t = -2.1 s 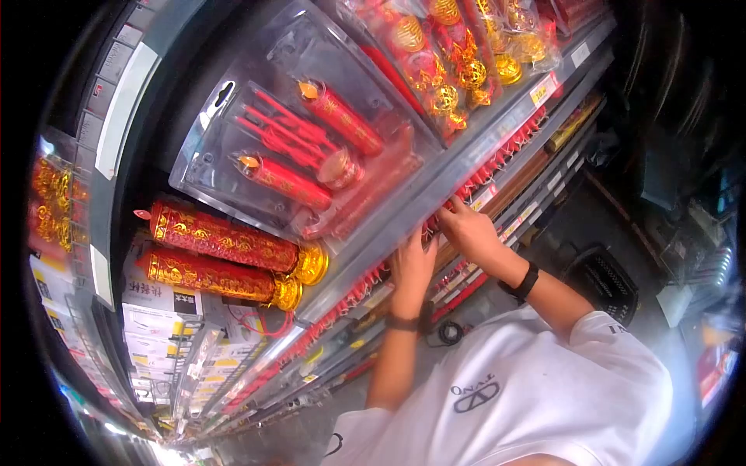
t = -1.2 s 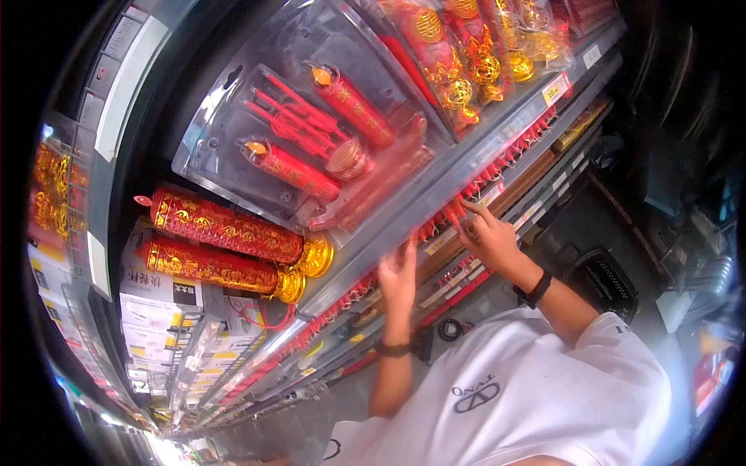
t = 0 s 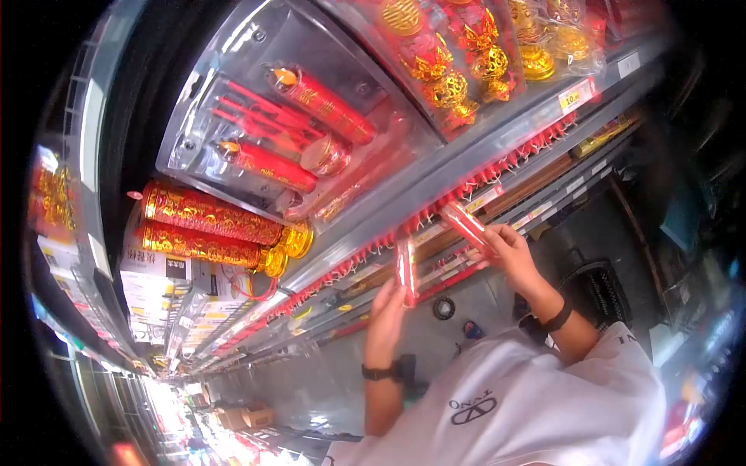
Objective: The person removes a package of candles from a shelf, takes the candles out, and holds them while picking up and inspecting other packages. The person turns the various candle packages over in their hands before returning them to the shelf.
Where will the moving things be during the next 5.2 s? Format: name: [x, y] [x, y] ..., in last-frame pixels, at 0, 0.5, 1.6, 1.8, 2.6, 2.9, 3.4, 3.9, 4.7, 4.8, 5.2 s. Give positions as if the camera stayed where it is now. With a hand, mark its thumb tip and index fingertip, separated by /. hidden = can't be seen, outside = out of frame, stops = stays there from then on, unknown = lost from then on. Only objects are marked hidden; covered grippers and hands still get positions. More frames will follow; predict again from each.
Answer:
pack of red and gold candles: [406, 270] [401, 317] [355, 370] [368, 373] [455, 350] [461, 344] [450, 343] [445, 349] [358, 384] [350, 385] [357, 387]
pack of red and gold candles: [467, 227] [455, 284] hidden hidden [454, 299] [454, 299] [456, 295] [438, 318] [350, 382] [343, 392] [347, 425]
left hand: [402, 287]/[405, 271] [405, 336]/[403, 313] [354, 378]/[357, 370] [366, 378]/[370, 373] [454, 353]/[457, 352] [460, 347]/[465, 347] [449, 345]/[453, 345] [449, 352]/[447, 352] [359, 394]/[359, 383] [351, 396]/[351, 384] [359, 402]/[360, 392]
right hand: [489, 231]/[479, 233] [449, 320]/[445, 318] [419, 350]/[422, 351] [447, 342]/[449, 345] [474, 318]/[477, 316] [467, 310]/[469, 308] [458, 303]/[464, 301] [444, 321]/[448, 317] [361, 390]/[365, 384] [358, 401]/[358, 392] [369, 410]/[356, 415]

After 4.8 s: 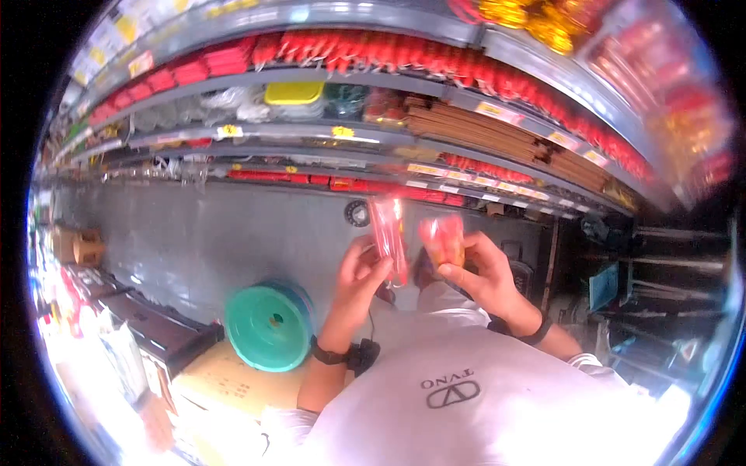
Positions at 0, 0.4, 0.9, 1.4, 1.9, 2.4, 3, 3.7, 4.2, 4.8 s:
pack of red and gold candles: [388, 239] [500, 240] [579, 227] [582, 215] [576, 212] [576, 214] [547, 215] [561, 212] [529, 204] [512, 218]
pack of red and gold candles: [443, 242] [560, 298] [597, 245] [605, 233] [608, 237] [598, 239] [621, 225] [599, 236] [585, 218] [571, 217]
left hand: [387, 258]/[384, 238] [490, 269]/[501, 250] [580, 256]/[575, 237] [589, 241]/[580, 228] [579, 239]/[572, 225] [579, 253]/[573, 231] [555, 240]/[537, 194] [572, 246]/[556, 209] [549, 232]/[542, 212] [527, 236]/[515, 212]
right hand: [444, 269]/[449, 253] [553, 280]/[569, 280] [600, 243]/[622, 226] [599, 239]/[591, 222] [605, 243]/[595, 232] [594, 251]/[588, 225] [608, 240]/[622, 220] [577, 264]/[593, 265] [579, 255]/[590, 228] [567, 238]/[560, 220]

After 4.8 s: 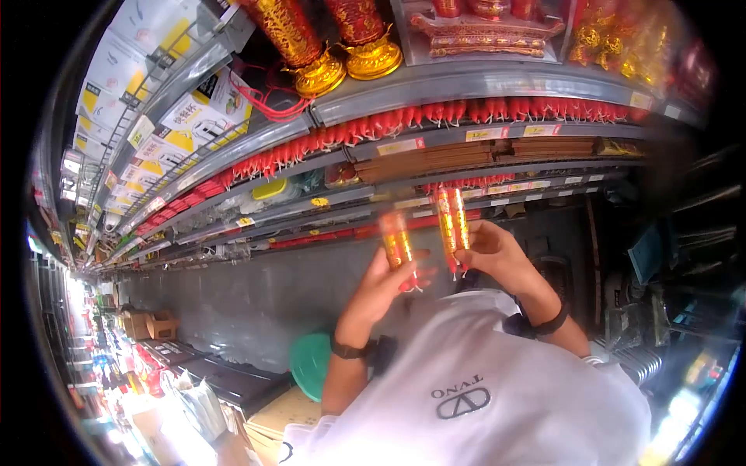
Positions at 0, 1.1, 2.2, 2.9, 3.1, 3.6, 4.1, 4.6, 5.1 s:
pack of red and gold candles: [399, 249] [503, 193] [534, 175] [533, 177] [530, 172] [529, 160] [466, 128] [425, 124] [431, 124]
pack of red and gold candles: [453, 230] [542, 201] [571, 182] [581, 184] [563, 195] [556, 196] [510, 164] [466, 120] [453, 122]
left hand: [413, 262]/[411, 240] [509, 208]/[504, 195] [537, 188]/[532, 174] [530, 188]/[530, 173] [534, 183]/[529, 169] [531, 176]/[521, 158] [464, 140]/[462, 123] [432, 136]/[425, 110] [430, 137]/[430, 108]
right hand: [459, 252]/[456, 234] [555, 206]/[560, 193] [583, 197]/[558, 183] [594, 200]/[565, 190] [579, 204]/[555, 197] [562, 212]/[552, 201] [520, 185]/[509, 168] [477, 122]/[479, 114] [450, 133]/[465, 111]

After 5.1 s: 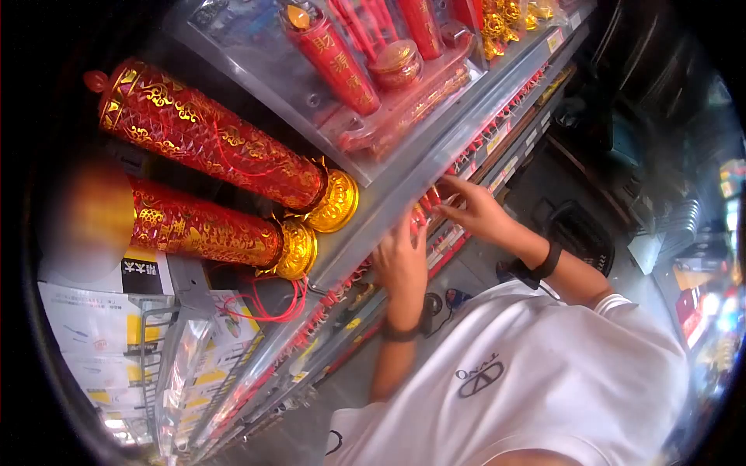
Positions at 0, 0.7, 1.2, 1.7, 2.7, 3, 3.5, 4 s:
pack of red and gold candles: hidden hidden hidden hidden hidden [467, 149] [453, 166] [447, 186]
left hand: [423, 229]/[405, 204] [413, 213]/[394, 203] [424, 208]/[397, 206] [428, 195]/[401, 194] [464, 152]/[451, 137] [465, 161]/[458, 147] [461, 189]/[461, 176] [443, 200]/[438, 192]
right hand: [438, 213]/[434, 181] [429, 197]/[421, 172] [439, 183]/[422, 165] [474, 163]/[468, 138] [487, 155]/[486, 129] [496, 160]/[499, 134] [494, 162]/[495, 139] [501, 157]/[490, 153]

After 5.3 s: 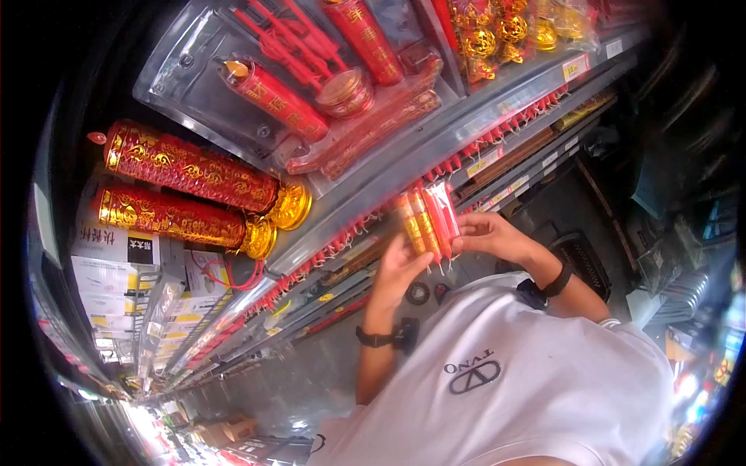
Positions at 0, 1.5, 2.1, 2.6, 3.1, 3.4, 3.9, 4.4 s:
pack of red and gold candles: [417, 225] [407, 233] [407, 232] [406, 231] [403, 238] [401, 238] [409, 234] [426, 265]
pack of red and gold candles: [441, 217] [428, 217] [436, 220] [436, 220] [427, 230] [433, 225] [441, 223] [465, 239]
left hand: [431, 255]/[422, 223] [417, 257]/[409, 231] [416, 255]/[409, 229] [398, 248]/[409, 227] [407, 247]/[408, 232] [410, 249]/[405, 236] [421, 257]/[410, 237] [412, 256]/[409, 256]
right hand: [458, 244]/[443, 230] [448, 242]/[438, 225] [446, 246]/[444, 211] [449, 240]/[446, 209] [447, 246]/[435, 230] [454, 233]/[440, 233] [457, 244]/[453, 238] [475, 233]/[469, 221]

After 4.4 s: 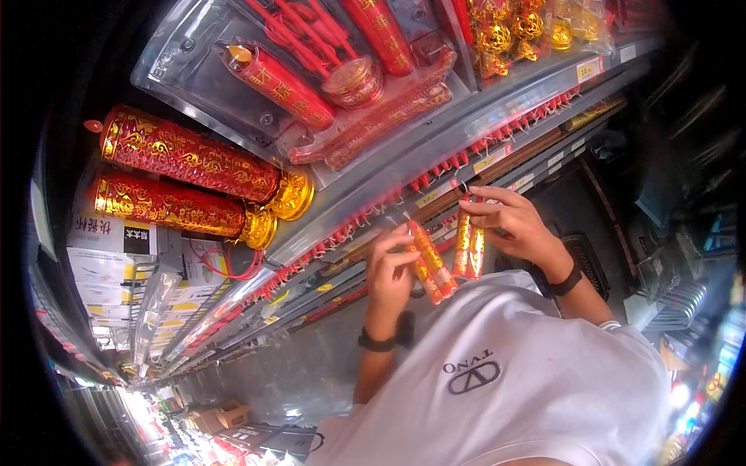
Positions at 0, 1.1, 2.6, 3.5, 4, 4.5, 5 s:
pack of red and gold candles: [429, 262] [426, 209] [412, 188] [390, 197] hidden hidden hidden
pack of red and gold candles: [470, 238] [473, 203] [488, 202] [448, 174] [417, 188] hidden hidden
left hand: [415, 252]/[412, 252] [426, 219]/[414, 202] [419, 205]/[393, 176] [406, 200]/[384, 192] [401, 199]/[383, 190] [402, 208]/[386, 192] [400, 200]/[387, 188]
right hand: [480, 232]/[475, 219] [488, 217]/[485, 211] [504, 215]/[499, 208] [447, 184]/[457, 166] [415, 191]/[417, 174] [401, 204]/[400, 179] [406, 189]/[399, 169]

